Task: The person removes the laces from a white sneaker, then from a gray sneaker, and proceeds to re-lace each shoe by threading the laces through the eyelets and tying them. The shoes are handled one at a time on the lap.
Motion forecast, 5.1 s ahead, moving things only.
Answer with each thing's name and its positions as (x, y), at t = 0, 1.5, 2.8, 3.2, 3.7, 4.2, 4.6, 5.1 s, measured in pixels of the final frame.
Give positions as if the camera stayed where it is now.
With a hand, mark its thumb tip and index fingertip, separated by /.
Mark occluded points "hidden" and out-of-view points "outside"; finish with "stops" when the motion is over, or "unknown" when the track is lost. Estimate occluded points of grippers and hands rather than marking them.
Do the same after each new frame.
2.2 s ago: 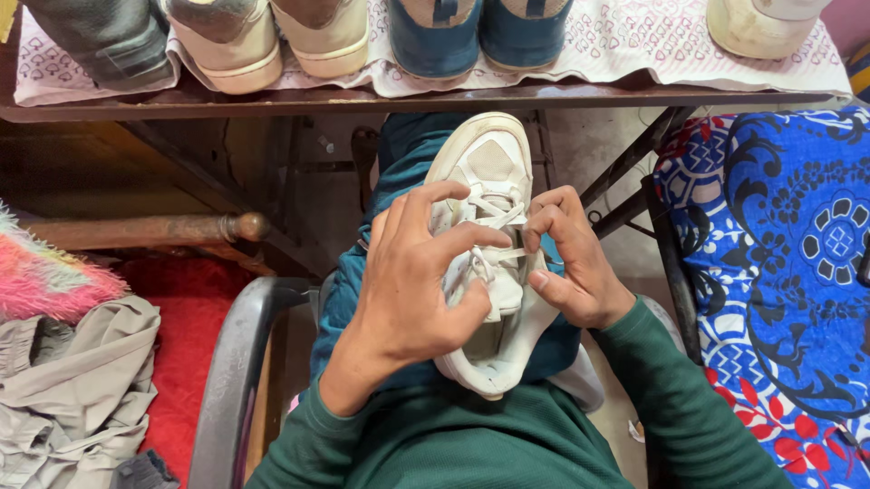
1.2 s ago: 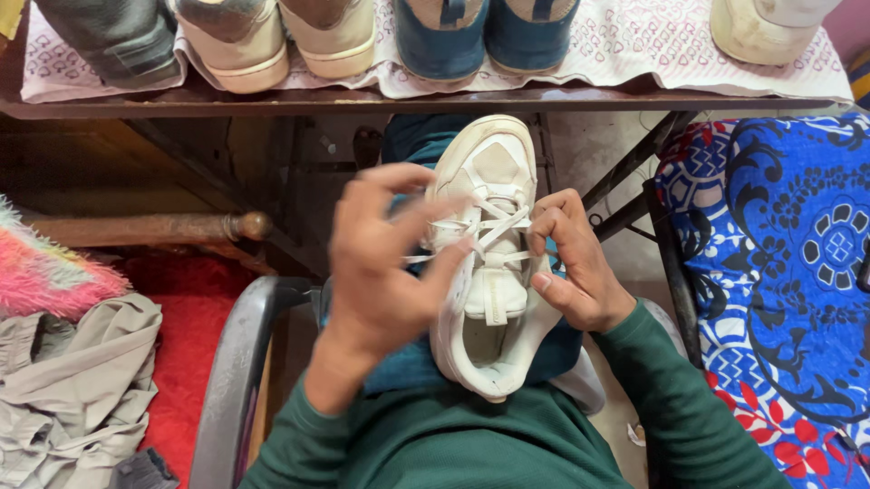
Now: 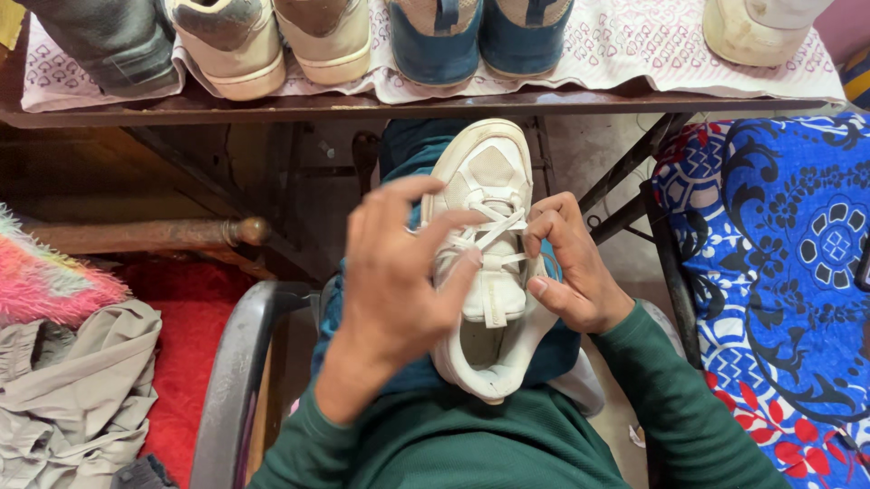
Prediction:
white sneaker: (489, 258) (498, 259) (487, 260) (480, 260) (475, 259) (481, 260) (478, 260) (472, 264)
white shoelace: (489, 234) (499, 225) (469, 242) (481, 230) (475, 229) (483, 219) (493, 223) (483, 232)
left hand: (468, 260)/(468, 228) (485, 263)/(483, 245) (396, 197)/(379, 185) (460, 274)/(471, 233) (457, 272)/(453, 241) (439, 254)/(438, 231) (447, 262)/(444, 244) (438, 270)/(438, 239)
right hand: (532, 290)/(536, 253) (538, 292)/(527, 249) (540, 288)/(517, 236) (499, 271)/(502, 252) (470, 274)/(479, 252) (548, 200)/(558, 191) (560, 235)/(540, 196) (541, 207)/(552, 198)

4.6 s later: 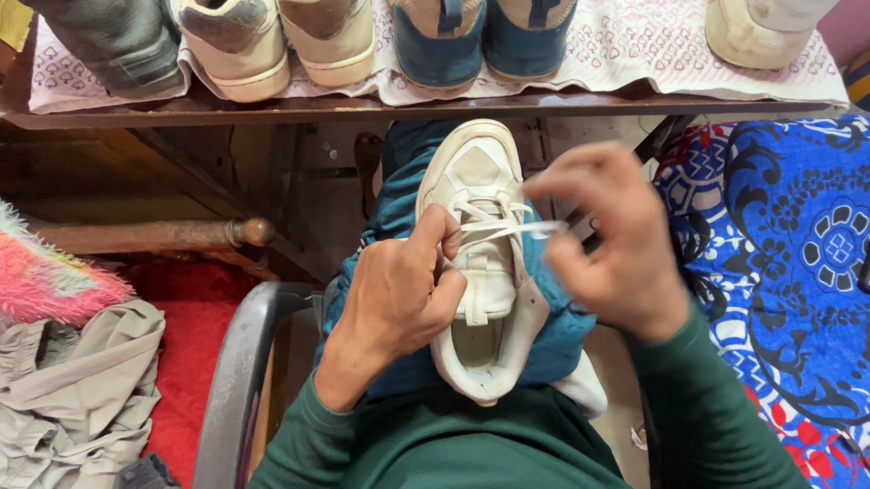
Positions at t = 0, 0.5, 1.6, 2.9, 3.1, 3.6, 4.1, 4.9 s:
white shoelace: (495, 224) (484, 233) (501, 220) (473, 220) (478, 218) (479, 221) (483, 222) (498, 221)
left hand: (448, 263)/(446, 245) (440, 271)/(440, 240) (448, 267)/(450, 244) (458, 270)/(430, 233) (458, 267)/(438, 237) (451, 266)/(447, 237) (447, 259)/(443, 234) (486, 243)/(481, 218)
right hand: (561, 236)/(541, 198) (542, 209)/(553, 200) (575, 199)/(566, 179) (471, 273)/(466, 253) (471, 279)/(454, 259) (477, 284)/(461, 271) (466, 281)/(458, 271) (493, 285)/(489, 186)

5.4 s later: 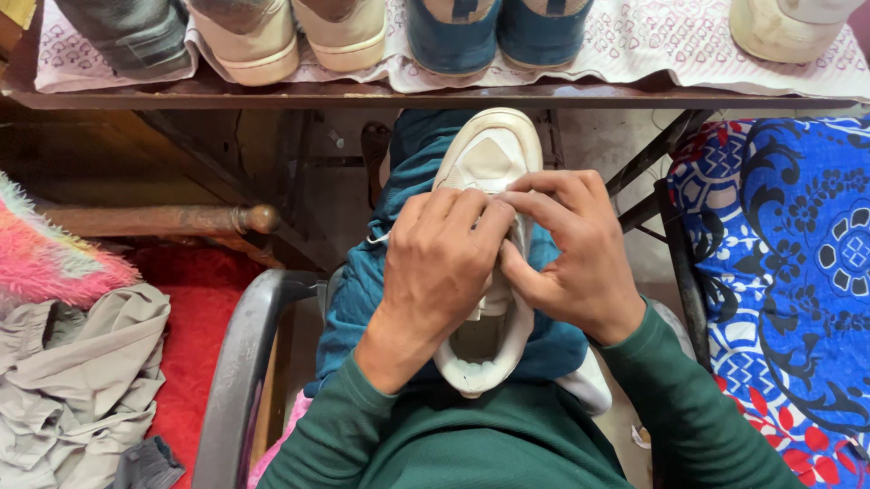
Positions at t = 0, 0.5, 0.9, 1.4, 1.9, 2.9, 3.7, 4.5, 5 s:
white sneaker: (495, 255) (495, 258) (492, 261) (496, 259) (483, 264) (475, 259) (470, 258) (473, 267) (476, 258)
white shoelace: (511, 217) (486, 212) (489, 201) (497, 212) (470, 228) (455, 215) (517, 201) (456, 210) (483, 211)
left hand: (500, 229)/(504, 209) (464, 243)/(458, 202) (475, 252)/(470, 202) (458, 250)/(455, 206) (462, 255)/(454, 225) (460, 251)/(428, 197) (434, 248)/(442, 210) (438, 245)/(451, 189) (436, 244)/(448, 198)
right hand: (512, 245)/(508, 200) (525, 238)/(507, 207) (486, 240)/(489, 223) (567, 204)/(564, 185) (471, 239)/(473, 230) (486, 228)/(495, 219) (654, 145)/(677, 149) (455, 237)/(474, 225) (519, 204)/(563, 212)

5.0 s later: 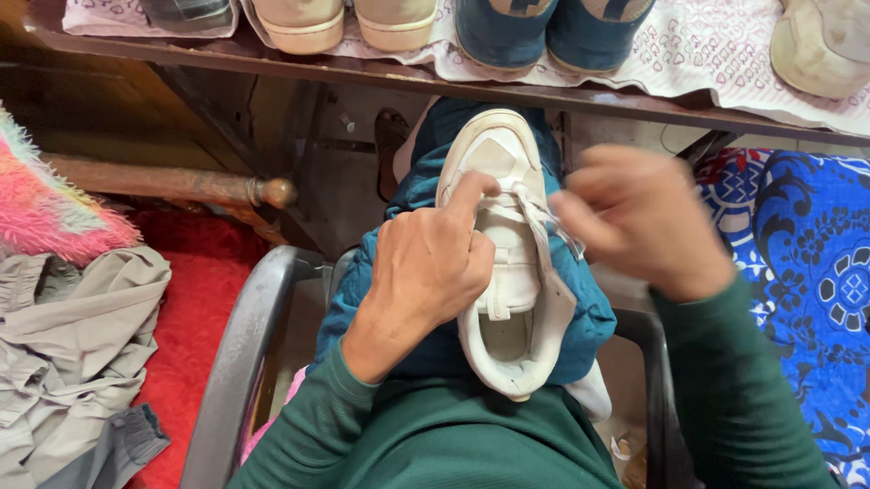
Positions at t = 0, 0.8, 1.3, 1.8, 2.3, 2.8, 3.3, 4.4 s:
white sneaker: (508, 253) (516, 260) (510, 257) (525, 259) (514, 257) (517, 254) (522, 257) (512, 253)
white shoelace: (519, 206) (525, 219) (506, 200) (539, 208) (523, 217) (514, 202) (530, 215) (462, 186)
left hand: (469, 234)/(487, 189) (518, 239)/(504, 225) (479, 205)/(447, 168) (533, 231)/(532, 202) (519, 226)/(506, 219) (515, 224)/(493, 183) (515, 215)/(508, 211) (366, 125)/(351, 133)
right hand: (558, 203)/(601, 216) (537, 250)/(523, 196) (549, 257)/(523, 202) (557, 251)/(546, 178) (553, 257)/(522, 200) (556, 256)/(527, 198) (557, 256)/(526, 200) (563, 254)/(527, 199)

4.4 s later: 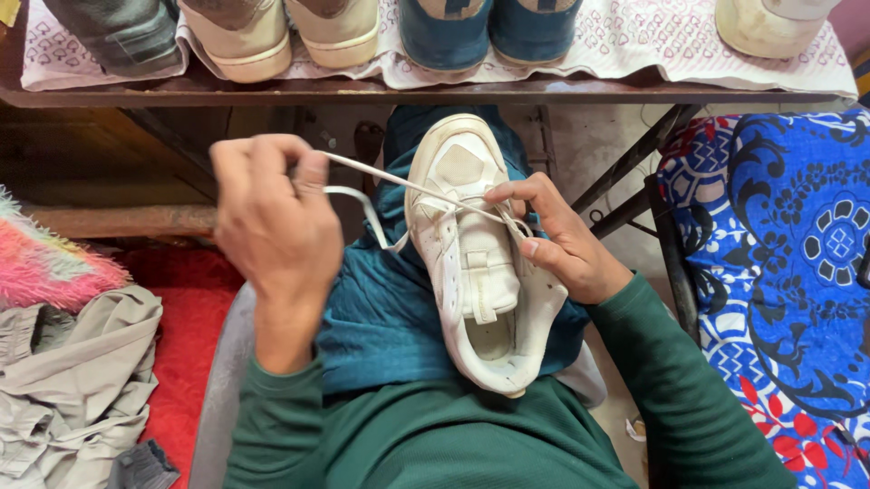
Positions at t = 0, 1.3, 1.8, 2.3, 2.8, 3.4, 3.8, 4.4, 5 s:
white shoelace: (421, 194) (441, 205) (324, 198) (443, 187) (424, 198) (422, 169) (436, 202) (346, 185) (428, 191)
left hand: (318, 147)/(305, 156) (420, 193)/(417, 195) (152, 136)/(175, 163) (463, 217)/(453, 202) (406, 192)/(393, 201) (448, 211)/(451, 185) (453, 211)/(427, 207) (302, 151)/(326, 185) (453, 212)/(444, 195)

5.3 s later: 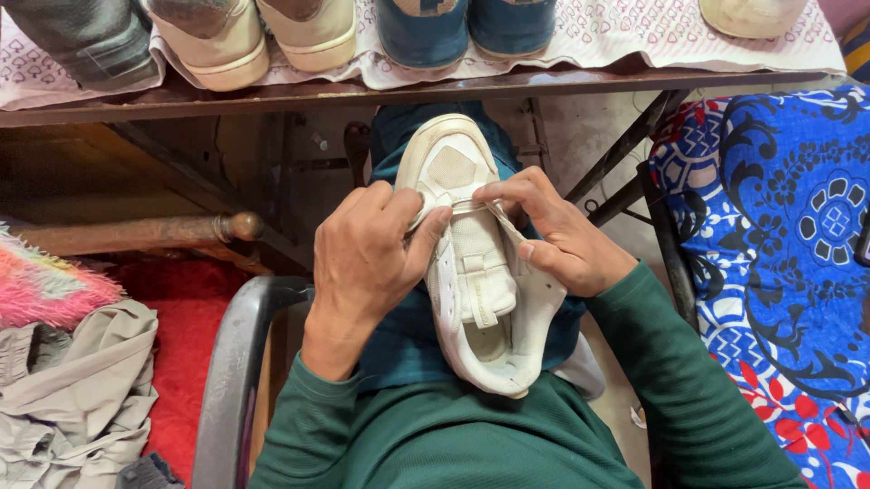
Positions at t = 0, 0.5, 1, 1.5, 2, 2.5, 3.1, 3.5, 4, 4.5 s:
white sneaker: (476, 255) (474, 257) (474, 253) (470, 258) (475, 256) (481, 250) (472, 242) (449, 225) (477, 234) (471, 242)
white shoelace: (424, 204) (378, 212) (393, 190) (432, 194) (358, 202) (425, 223) (411, 209) (385, 198) (413, 212) (419, 238)
left hand: (447, 216)/(412, 223) (377, 202)/(388, 221) (424, 197)/(438, 186) (444, 204)/(424, 203) (331, 163)/(354, 182) (492, 267)/(420, 226) (424, 237)/(414, 223) (402, 226)/(392, 213) (439, 231)/(420, 214) (452, 267)/(420, 238)
right hand: (520, 252)/(480, 194) (527, 251)/(480, 197) (524, 251)/(477, 193) (513, 252)/(465, 198) (525, 250)/(477, 194) (531, 233)/(498, 179) (502, 158)/(501, 144) (556, 109)/(562, 108) (529, 182)/(530, 153) (511, 313)/(528, 196)

